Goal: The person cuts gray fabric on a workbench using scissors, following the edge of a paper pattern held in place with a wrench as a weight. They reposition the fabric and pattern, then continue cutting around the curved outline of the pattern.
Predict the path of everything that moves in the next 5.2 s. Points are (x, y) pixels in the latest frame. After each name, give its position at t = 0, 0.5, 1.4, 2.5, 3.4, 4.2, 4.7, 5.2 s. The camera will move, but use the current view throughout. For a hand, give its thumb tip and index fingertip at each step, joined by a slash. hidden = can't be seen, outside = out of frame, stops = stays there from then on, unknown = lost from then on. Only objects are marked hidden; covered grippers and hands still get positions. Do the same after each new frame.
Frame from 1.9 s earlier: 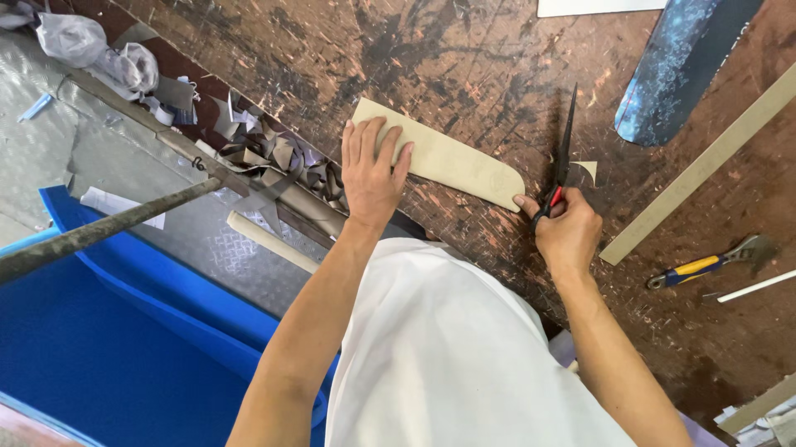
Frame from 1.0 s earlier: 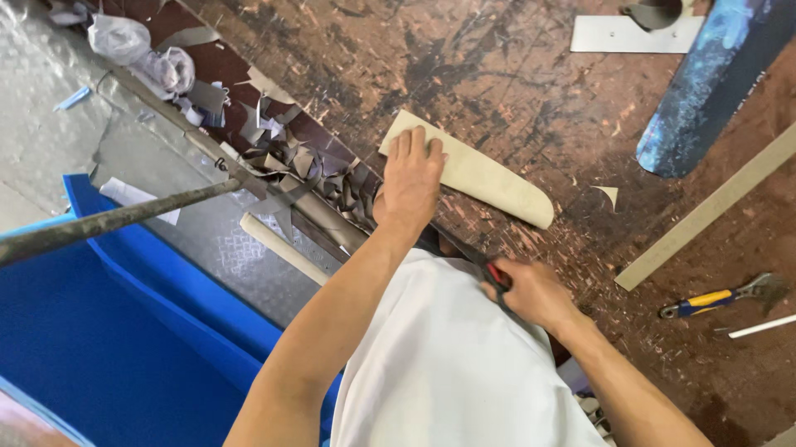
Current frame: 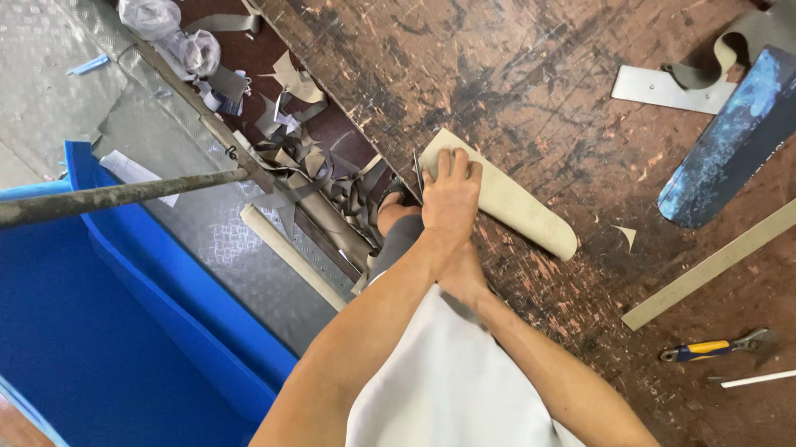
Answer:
red and black scissors: (419, 174) (414, 188) (446, 286) (439, 274) (454, 263) (621, 288) (741, 307) (741, 307)
rounded beige and gray pattern piece: (500, 195) (500, 194) (499, 194) (499, 194) (502, 198) (565, 239) (558, 105) outside
blue printed paper template: (731, 139) (731, 139) (731, 139) (731, 139) (731, 139) (731, 139) (731, 139) (780, 137)
left hand: (468, 188)/(471, 167) (466, 183)/(468, 163) (467, 185)/(467, 169) (474, 182)/(469, 169) (478, 186)/(472, 173) (502, 242)/(554, 198) (512, 47)/(557, 32) outside
right hand: (414, 245)/(419, 221) (431, 264)/(435, 273) (422, 279)/(428, 281) (431, 271)/(429, 269) (438, 286)/(464, 282) unknown

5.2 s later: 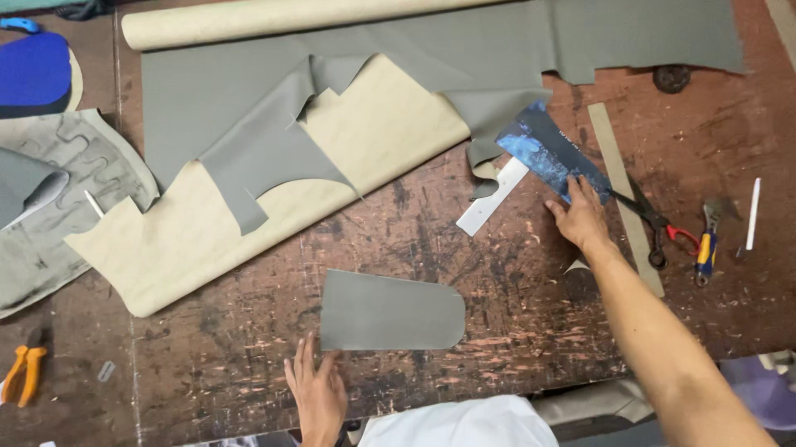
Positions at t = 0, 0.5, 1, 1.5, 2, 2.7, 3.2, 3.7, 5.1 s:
rounded beige and gray pattern piece: (391, 312) (402, 315) (399, 318) (446, 288) stops
blue printed paper template: (551, 153) (565, 195) (565, 195) (565, 195) (592, 207) (624, 216) outside outside outside
flat metal plate: (493, 196) (493, 196) (533, 273) (570, 263) (583, 271) (566, 277) hidden hidden outside
left hand: (332, 372)/(337, 348) (413, 274)/(412, 254) (470, 331)/(470, 311) (657, 290)/(644, 260) (678, 290)/(660, 259) (632, 297)/(620, 270) unknown
right hand: (545, 202)/(570, 173) (490, 225)/(501, 200) (560, 252)/(573, 232) (684, 253)/(690, 224) (708, 255)/(699, 224) (730, 233)/(725, 207) outside outside outside

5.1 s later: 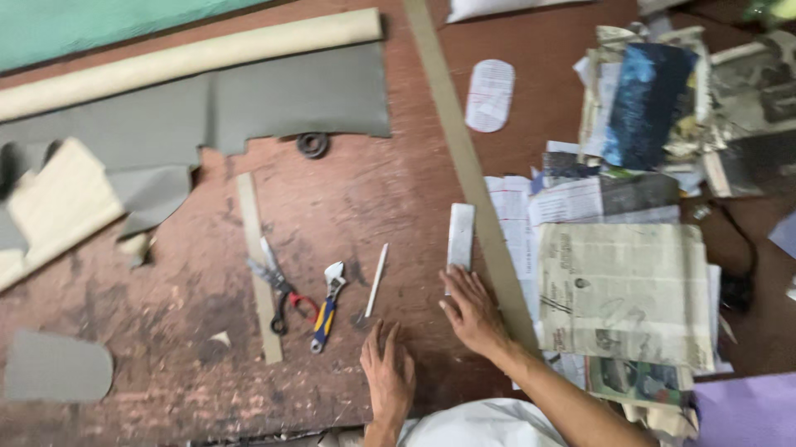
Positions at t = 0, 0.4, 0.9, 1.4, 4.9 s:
flat metal plate: (460, 242) (405, 220) (273, 248) hidden hidden
large gray fabric sheet: (124, 143) (124, 143) (124, 143) (73, 162) outside
left hand: (405, 353)/(395, 325) (272, 418)/(255, 401) (15, 349)/(1, 339) outside (3, 417)/(13, 392)
right hand: (447, 301)/(448, 271) (419, 257)/(414, 239) (248, 297)/(246, 284) (54, 273)/(62, 250) unknown

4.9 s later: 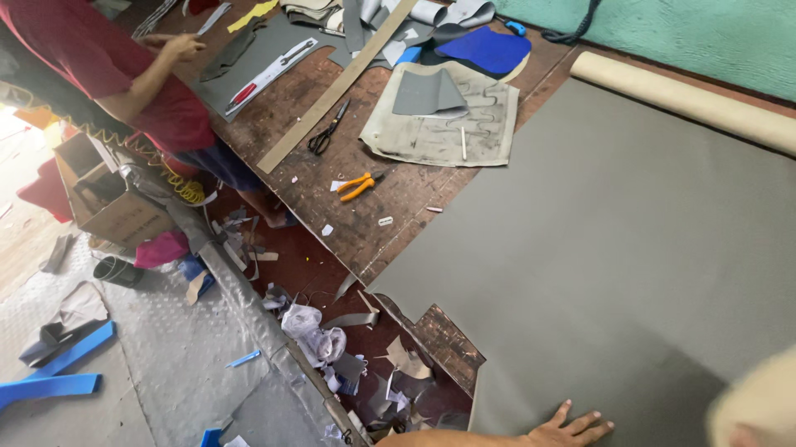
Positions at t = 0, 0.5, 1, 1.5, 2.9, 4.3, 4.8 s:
rounded beige and gray pattern piece: hidden hidden (636, 377) (623, 369) outside outside outside
large gray fabric sheet: (609, 248) (598, 241) (620, 248) (594, 298) (580, 327) stops
left hand: outside outside/(627, 444) outside outside/(671, 419) outside (506, 411)/(516, 390) outside

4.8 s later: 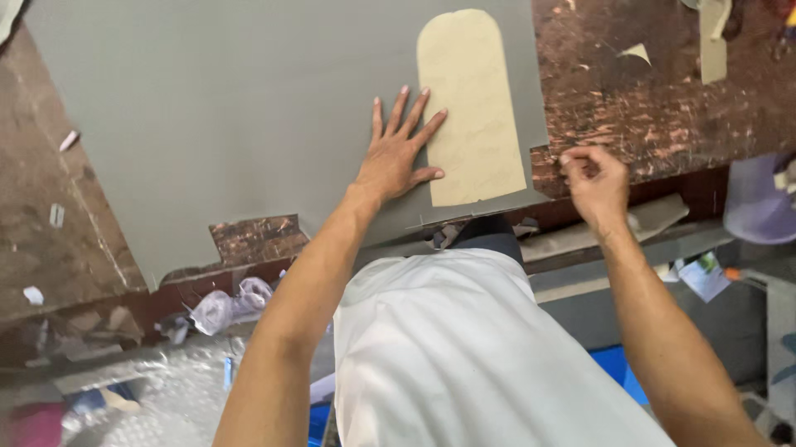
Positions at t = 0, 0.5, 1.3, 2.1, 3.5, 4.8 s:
rounded beige and gray pattern piece: (470, 109) (465, 123) (473, 120) (486, 114) (496, 105) (522, 99)
blue and yellow adjustable wrench: (791, 19) (791, 19) (791, 19) (791, 19) (707, 86) (531, 100)
left hand: (440, 181)/(443, 112) (446, 191)/(452, 118) (447, 191)/(457, 117) (457, 183)/(467, 104) (466, 175)/(466, 76) (527, 182)/(506, 163)
right hand: (564, 157)/(567, 153) (524, 186)/(550, 181) (527, 186)/(548, 181) (569, 159)/(574, 160) (702, 78)/(716, 71) outside

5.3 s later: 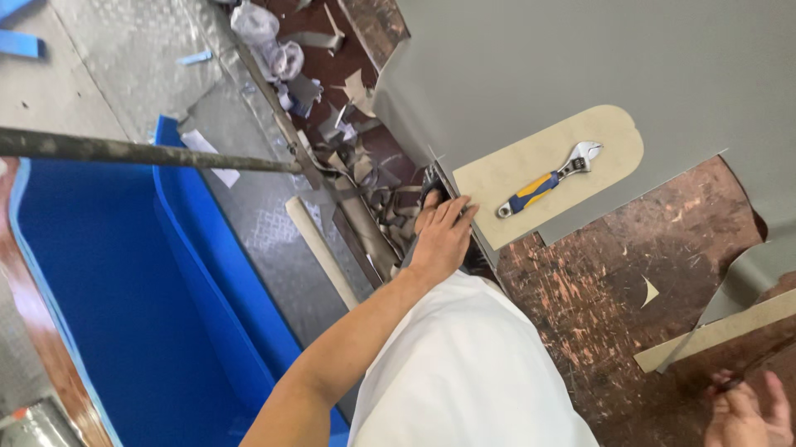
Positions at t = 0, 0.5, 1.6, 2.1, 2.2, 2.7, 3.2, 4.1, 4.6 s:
red and black scissors: (734, 379) (559, 334) (526, 306) (523, 309) (525, 310) (524, 310) (526, 310) (509, 300) (503, 294)
left hand: (468, 232)/(475, 207) (476, 248)/(486, 224) (480, 254)/(491, 241) (480, 256)/(491, 242) (480, 255)/(491, 242) (479, 256)/(491, 242) (480, 255)/(492, 242) (458, 241)/(484, 202) (454, 230)/(484, 202)
right hand: (721, 379)/(771, 371) (556, 374)/(564, 357) (532, 353)/(540, 329) (532, 355)/(537, 335) (534, 356)/(539, 336) (534, 359)/(541, 336) (534, 358)/(541, 339) (518, 342)/(525, 327) (510, 334)/(517, 319)

